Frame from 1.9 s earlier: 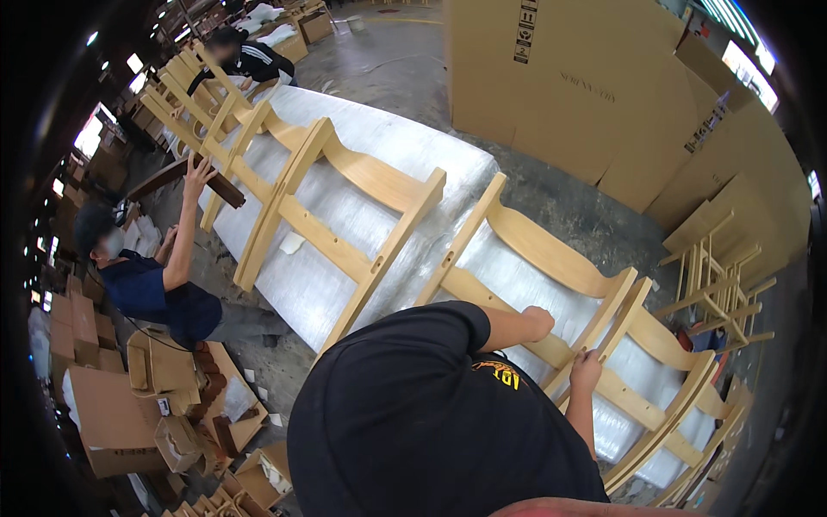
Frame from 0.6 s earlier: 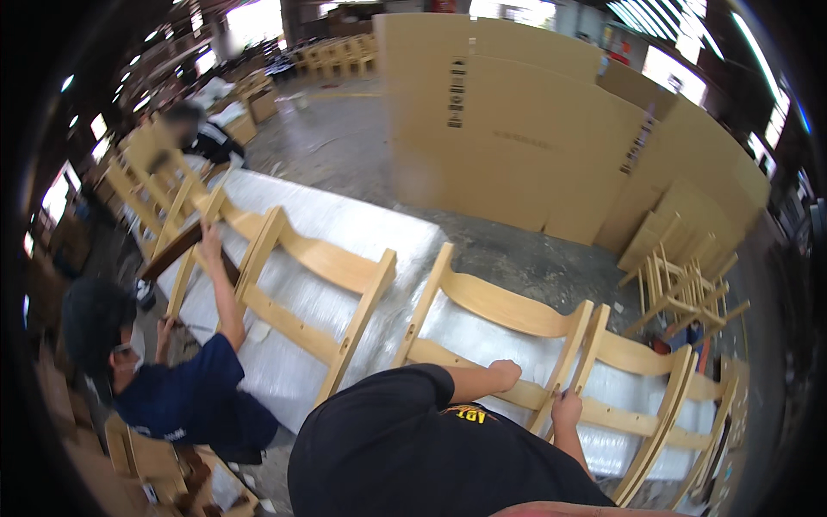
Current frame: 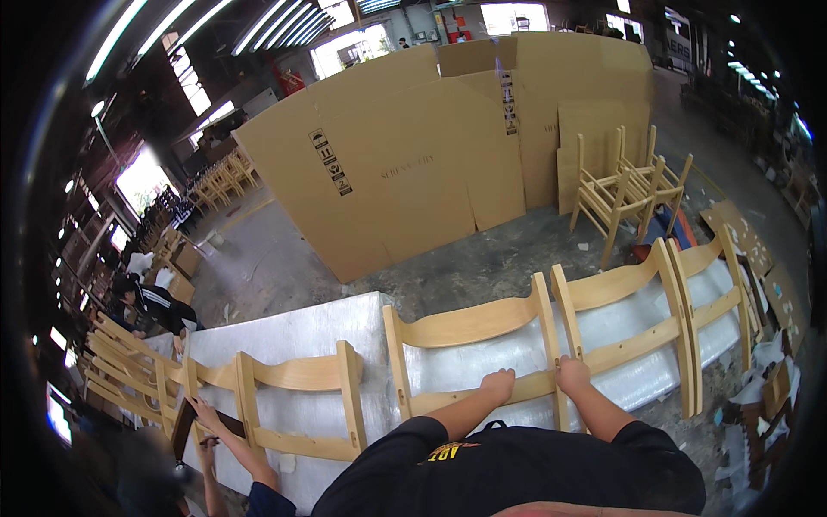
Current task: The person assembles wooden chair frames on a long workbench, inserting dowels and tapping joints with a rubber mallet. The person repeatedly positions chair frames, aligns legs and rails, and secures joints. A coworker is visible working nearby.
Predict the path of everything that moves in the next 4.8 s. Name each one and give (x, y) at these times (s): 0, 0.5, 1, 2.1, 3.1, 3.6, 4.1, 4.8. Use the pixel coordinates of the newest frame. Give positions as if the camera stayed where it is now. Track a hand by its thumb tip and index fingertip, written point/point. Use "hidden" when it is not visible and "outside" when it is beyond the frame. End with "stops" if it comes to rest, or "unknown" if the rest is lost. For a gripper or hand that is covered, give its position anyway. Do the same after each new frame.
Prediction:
short metal bolt: (558, 362) hidden hidden (579, 348) (580, 354) (577, 352) stops
thin metal hex key: hidden hidden hidden (488, 382) (529, 446) (630, 378) (627, 341) (622, 339)
left hand: (507, 382)/(507, 378) (509, 381)/(498, 384) (508, 379)/(495, 386) (483, 380)/(485, 392) (533, 441)/(528, 446) (633, 384)/(626, 384) (603, 359)/(602, 366) (571, 352)/(563, 358)
right hand: (555, 367)/(562, 363) (558, 366)/(557, 364) (562, 366)/(559, 361) (581, 355)/(580, 352) (576, 365)/(583, 359) (632, 381)/(632, 383) (627, 346)/(625, 344) (621, 342)/(622, 340)

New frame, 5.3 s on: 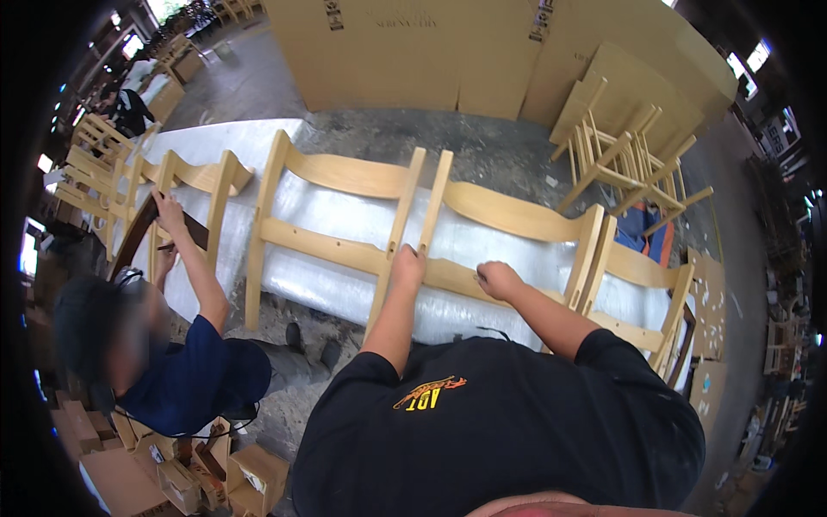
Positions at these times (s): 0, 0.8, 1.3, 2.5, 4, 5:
left hand: (424, 248)/(415, 254) (425, 249)/(418, 245) (427, 248)/(413, 245) (485, 272)/(480, 267) (415, 247)/(410, 260) (427, 249)/(418, 256)

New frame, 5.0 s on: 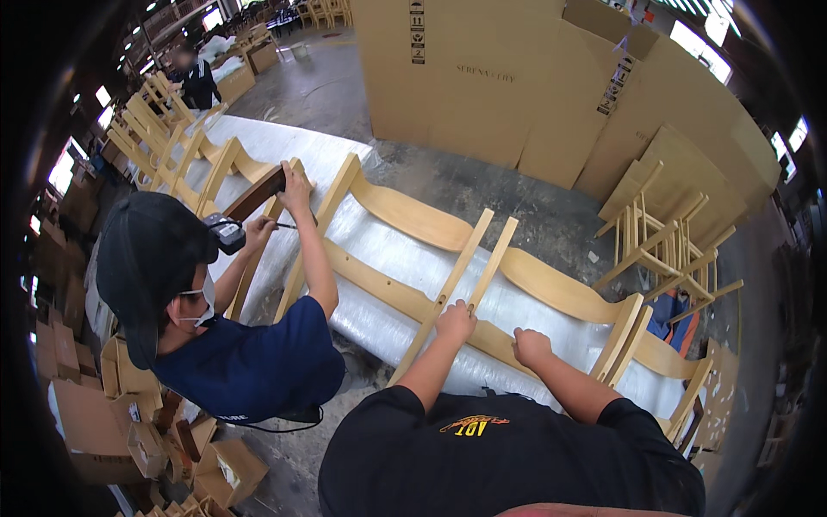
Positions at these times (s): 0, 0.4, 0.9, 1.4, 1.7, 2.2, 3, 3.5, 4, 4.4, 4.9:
short metal bolt: (470, 309) (471, 308) (466, 308) (462, 307) (463, 310) (460, 310) (468, 305) (559, 360) (599, 381) stops
thin metal hex key: hidden hidden hidden (542, 337) (561, 364) (556, 362) (563, 372) (567, 379) (562, 368) hidden hidden
left hand: (474, 307)/(462, 312) (475, 307)/(464, 312) (473, 309)/(462, 319) (467, 308)/(455, 312) (469, 308)/(455, 314) (459, 306)/(460, 309) (466, 299)/(467, 309) (561, 361)/(561, 375) (569, 369)/(557, 374) (562, 357)/(545, 358) (564, 357)/(552, 357)
right hand: (516, 342)/(520, 341) (515, 344)/(519, 341) (514, 344)/(518, 342) (544, 337)/(544, 335) (564, 364)/(564, 361) (559, 368)/(556, 367) (549, 360)/(560, 367) (565, 380)/(566, 374) (602, 386)/(604, 388) (600, 385)/(603, 386) (598, 379)/(598, 385)

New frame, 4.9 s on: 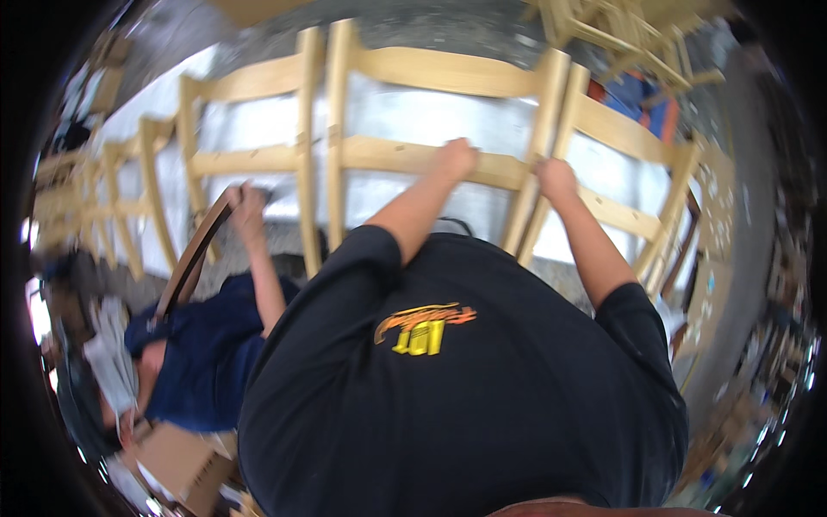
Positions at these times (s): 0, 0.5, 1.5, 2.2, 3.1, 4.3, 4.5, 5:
left hand: (477, 150)/(465, 153) (474, 155)/(475, 149) (464, 153)/(463, 143) (462, 156)/(453, 154) (466, 151)/(449, 151) (458, 149)/(460, 161) (460, 154)/(455, 154) (469, 169)/(474, 192)
right hand: (537, 167)/(540, 174) (534, 164)/(544, 165) (529, 159)/(538, 173) (531, 170)/(533, 170) (528, 168)/(532, 169) (547, 182)/(551, 182) (548, 177)/(556, 177) (547, 172)/(556, 167)

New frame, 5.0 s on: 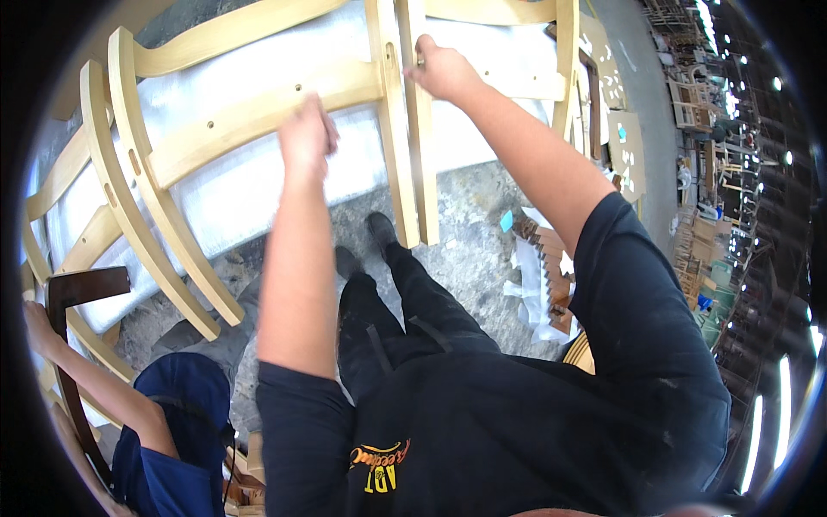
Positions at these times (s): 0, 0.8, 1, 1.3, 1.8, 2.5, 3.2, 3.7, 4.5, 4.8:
short metal bolt: (419, 62) (421, 66) (421, 66) (416, 62) (418, 61) hidden hidden (407, 75) (400, 77) (400, 77)
thin metal hex key: hidden (501, 98) (499, 96) (483, 72) (486, 71) hidden hidden (484, 85) hidden hidden
left hand: (312, 94)/(329, 119) (487, 114)/(481, 106) (490, 113)/(483, 106) (414, 71)/(401, 89) (415, 69)/(405, 76) (400, 60)/(389, 63) (386, 68)/(390, 88) (407, 70)/(404, 89) (405, 77)/(401, 98) (400, 81)/(382, 102)
right hand: (417, 62)/(427, 52) (506, 109)/(497, 106) (507, 100)/(498, 99) (487, 71)/(483, 69) (480, 74)/(490, 71) (473, 71)/(481, 70) (475, 82)/(473, 81) (482, 86)/(494, 86) (485, 84)/(484, 89) (479, 93)/(471, 91)

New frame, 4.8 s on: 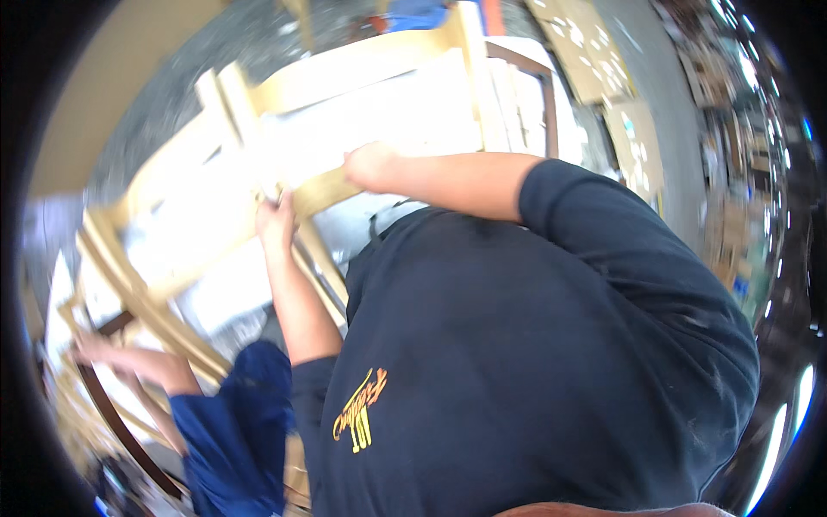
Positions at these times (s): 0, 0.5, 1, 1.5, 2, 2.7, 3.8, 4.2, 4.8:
short metal bolt: (278, 199) (275, 202) (271, 199) (271, 200) (273, 192) (272, 184) (485, 115) stops
thin metal hex key: hidden hidden (442, 125) (474, 113) (437, 134) hidden (410, 140) hidden hidden
left hand: (287, 194)/(284, 211) (273, 188)/(278, 210) (261, 189)/(272, 199) (266, 192)/(272, 199) (272, 192)/(274, 208) (270, 181)/(279, 189) (411, 135)/(420, 161) (420, 130)/(430, 142) (424, 133)/(420, 130)
right hand: (359, 176)/(354, 174) (330, 177)/(325, 174) (441, 130)/(440, 122) (478, 117)/(479, 112) (435, 134)/(435, 130) (413, 141)/(427, 136) (488, 121)/(491, 120) (482, 109)/(495, 118) (479, 110)/(490, 113)

